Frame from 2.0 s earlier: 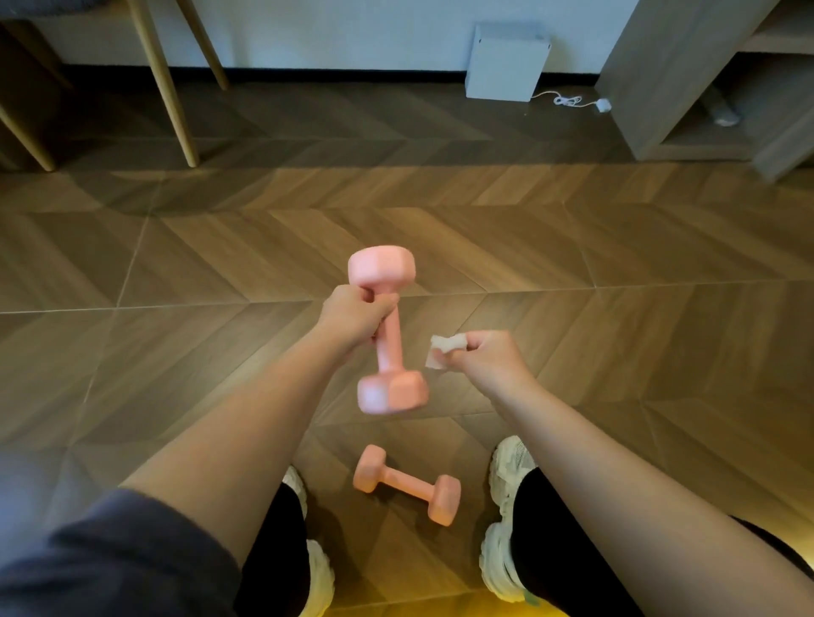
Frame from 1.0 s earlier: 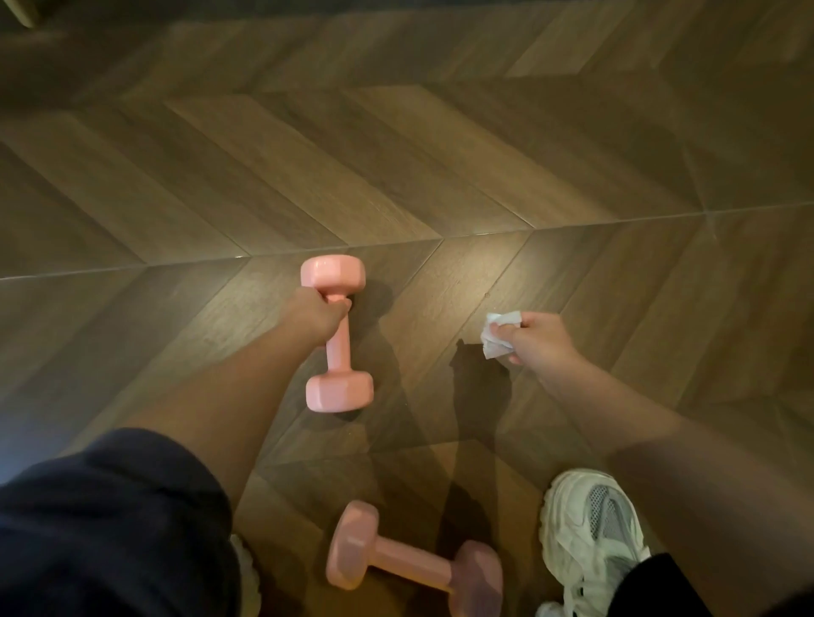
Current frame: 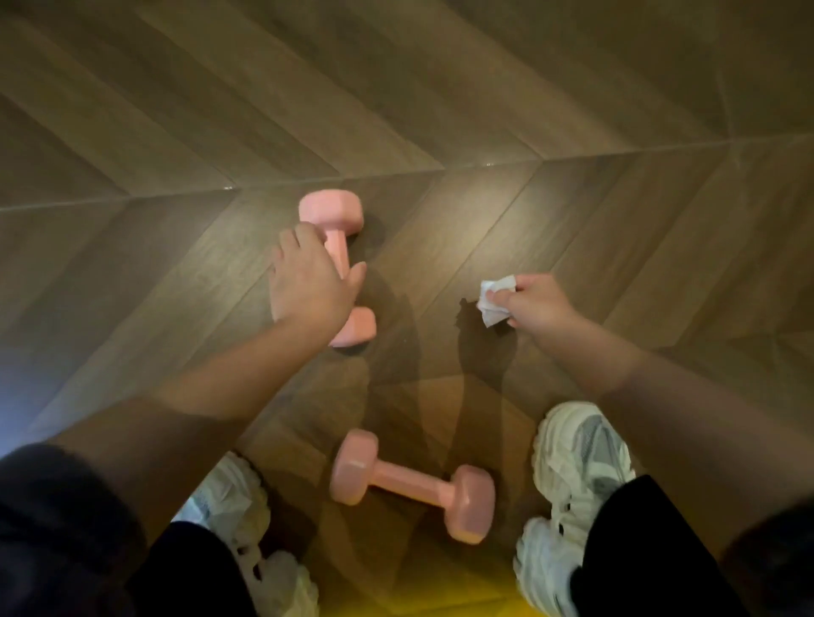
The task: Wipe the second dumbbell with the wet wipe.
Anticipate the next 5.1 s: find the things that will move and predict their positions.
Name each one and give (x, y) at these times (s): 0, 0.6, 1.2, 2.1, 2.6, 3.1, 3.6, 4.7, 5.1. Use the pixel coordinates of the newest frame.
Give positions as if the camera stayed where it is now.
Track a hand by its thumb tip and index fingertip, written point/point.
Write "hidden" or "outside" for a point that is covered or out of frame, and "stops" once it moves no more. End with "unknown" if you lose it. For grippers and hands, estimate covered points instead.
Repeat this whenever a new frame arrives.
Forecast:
pink dumbbell: (410, 483) (419, 485) (382, 397) hidden hidden hidden hidden hidden hidden
white wet wipe: (495, 300) (491, 331) (505, 303) hidden hidden hidden hidden hidden hidden
left hand: (359, 262)/(315, 241) (443, 496)/(438, 467) (420, 400)/(417, 384) unknown
right hand: (491, 296)/(487, 296) (486, 327)/(482, 326) (500, 302)/(502, 308) unknown

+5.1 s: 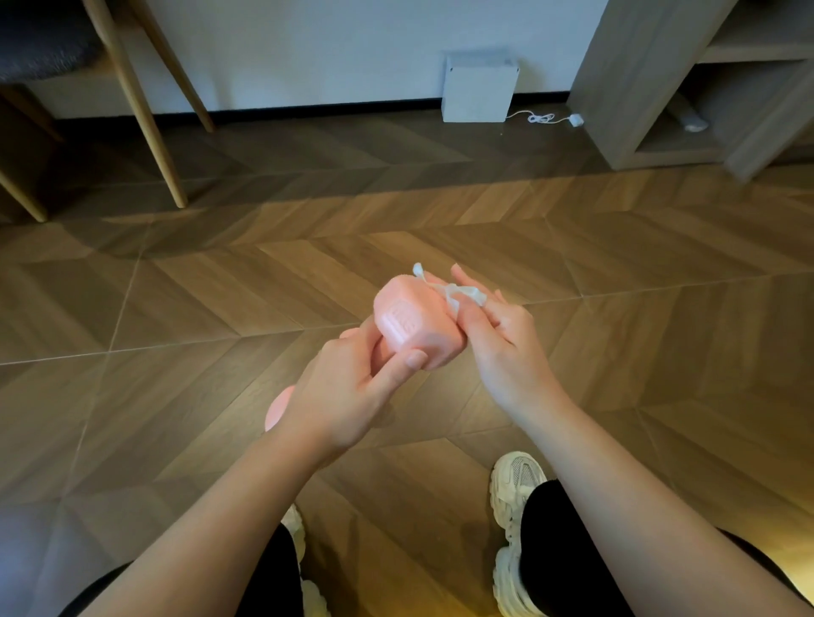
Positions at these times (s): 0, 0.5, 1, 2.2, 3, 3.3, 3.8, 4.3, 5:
pink dumbbell: (379, 357) (362, 348) (353, 348) (371, 359) (351, 366) (370, 316) (284, 328) (292, 333) (298, 326)
white wet wipe: (459, 294) (452, 312) (451, 317) (456, 306) (459, 329) (490, 306) (407, 315) (391, 355) (401, 339)
left hand: (420, 351)/(401, 356) (395, 329)/(385, 347) (382, 318)/(376, 347) (410, 347)/(392, 357) (431, 384)/(382, 337) (367, 312)/(351, 367) (277, 276)/(263, 304) (288, 284)/(271, 308) (296, 275)/(281, 300)
right hand: (455, 294)/(415, 280) (448, 313)/(410, 288) (449, 318)/(410, 296) (452, 308)/(412, 290) (415, 342)/(415, 353) (447, 306)/(448, 316) (361, 339)/(367, 309) (389, 320)/(352, 324) (372, 331)/(355, 342)

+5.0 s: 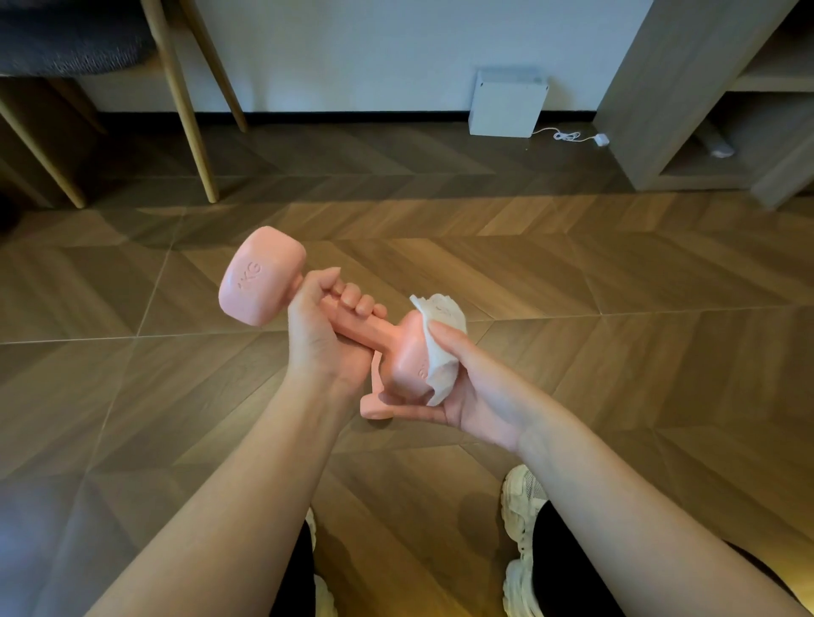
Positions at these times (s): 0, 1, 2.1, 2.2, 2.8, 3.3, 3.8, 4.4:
white wet wipe: (440, 341) (421, 346) (419, 345) (416, 347) (426, 337) (434, 338) (428, 342) (424, 346)
left hand: (345, 273)/(332, 295) (330, 287)/(319, 308) (323, 283)/(314, 305) (318, 284)/(308, 305) (327, 283)/(318, 304) (329, 282)/(320, 304) (326, 277)/(320, 303) (320, 283)/(310, 305)
right hand: (416, 330)/(392, 341) (391, 332)/(394, 323) (396, 352)/(395, 316) (394, 369)/(396, 321) (401, 324)/(401, 316) (411, 320)/(405, 312) (402, 327)/(403, 313) (402, 359)/(401, 318)

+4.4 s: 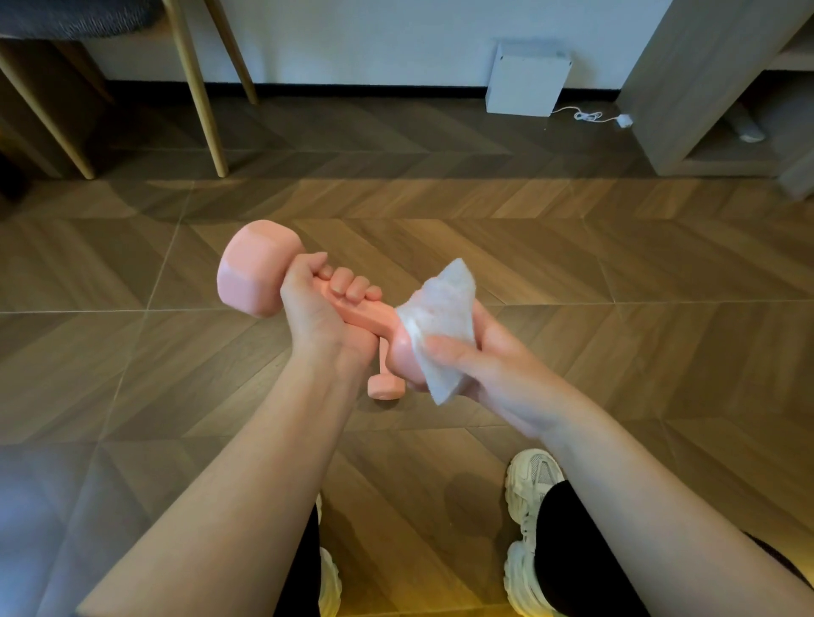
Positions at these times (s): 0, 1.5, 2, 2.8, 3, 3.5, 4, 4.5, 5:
pink dumbbell: (347, 309) (361, 308) (357, 302) (359, 300) (356, 305) (364, 295) (362, 306) (373, 296) (366, 305)
white wet wipe: (441, 326) (450, 324) (462, 328) (456, 330) (432, 338) (456, 331) (441, 333) (448, 336) (445, 343)
left hand: (334, 257)/(324, 279) (352, 255)/(342, 280) (345, 255)/(337, 276) (348, 246)/(340, 271) (348, 255)/(338, 279) (360, 242)/(358, 269) (361, 259)/(351, 285) (376, 243)/(368, 271) (373, 255)/(360, 280)
right hand: (419, 338)/(417, 296) (425, 306)/(424, 298) (438, 305)/(420, 305) (438, 303)/(421, 312) (403, 356)/(415, 313) (430, 340)/(418, 315) (408, 335)/(422, 309) (417, 337)/(420, 322) (414, 334)/(417, 327)

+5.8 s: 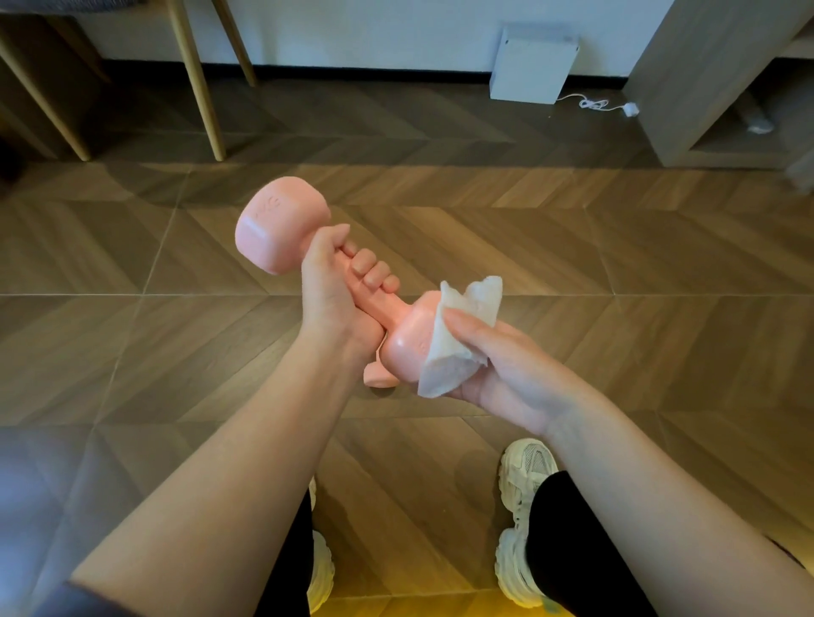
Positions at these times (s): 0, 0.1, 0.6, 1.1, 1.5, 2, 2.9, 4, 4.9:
pink dumbbell: (357, 286) (360, 289) (365, 290) (369, 279) (360, 280) (413, 310) (395, 303) stops
white wet wipe: (458, 336) (442, 339) (437, 340) (444, 336) (447, 345) (451, 352) (432, 344) (421, 347) (425, 335)
left hand: (355, 230)/(347, 255) (360, 231)/(353, 258) (367, 231)/(360, 258) (377, 217)/(373, 248) (372, 219)/(360, 247) (455, 252)/(432, 290) (428, 247)/(403, 286) (426, 260)/(398, 276) (422, 258)/(406, 269)
right hand: (434, 316)/(420, 313) (413, 334)/(416, 310) (412, 318)/(414, 315) (441, 298)/(416, 311) (437, 313)/(403, 323) (433, 336)/(420, 335) (430, 342)/(411, 344) (414, 414)/(423, 360) (399, 394)/(440, 359)

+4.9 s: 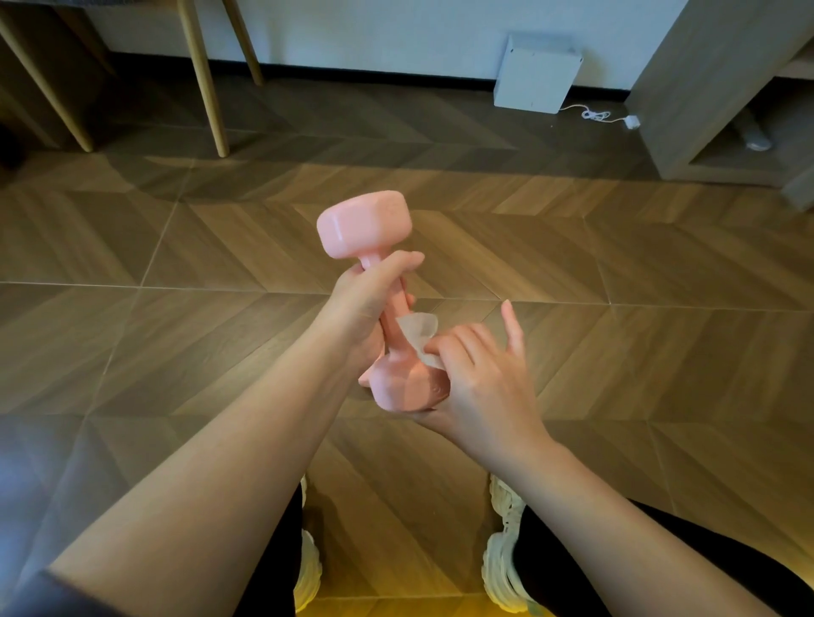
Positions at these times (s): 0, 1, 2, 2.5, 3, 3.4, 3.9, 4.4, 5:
left hand: (421, 260)/(404, 270) (408, 259)/(394, 274) (426, 258)/(415, 278) (419, 268)/(411, 279) (430, 271)/(415, 282) (433, 270)/(412, 281) (424, 260)/(408, 288) (425, 259)/(411, 279) (429, 269)/(411, 291)
right hand: (392, 393)/(434, 360) (425, 408)/(428, 358) (401, 399)/(444, 363) (400, 408)/(431, 361) (401, 406)/(432, 358) (409, 406)/(435, 368) (393, 422)/(427, 377) (405, 405)/(426, 354) (402, 422)/(420, 368)

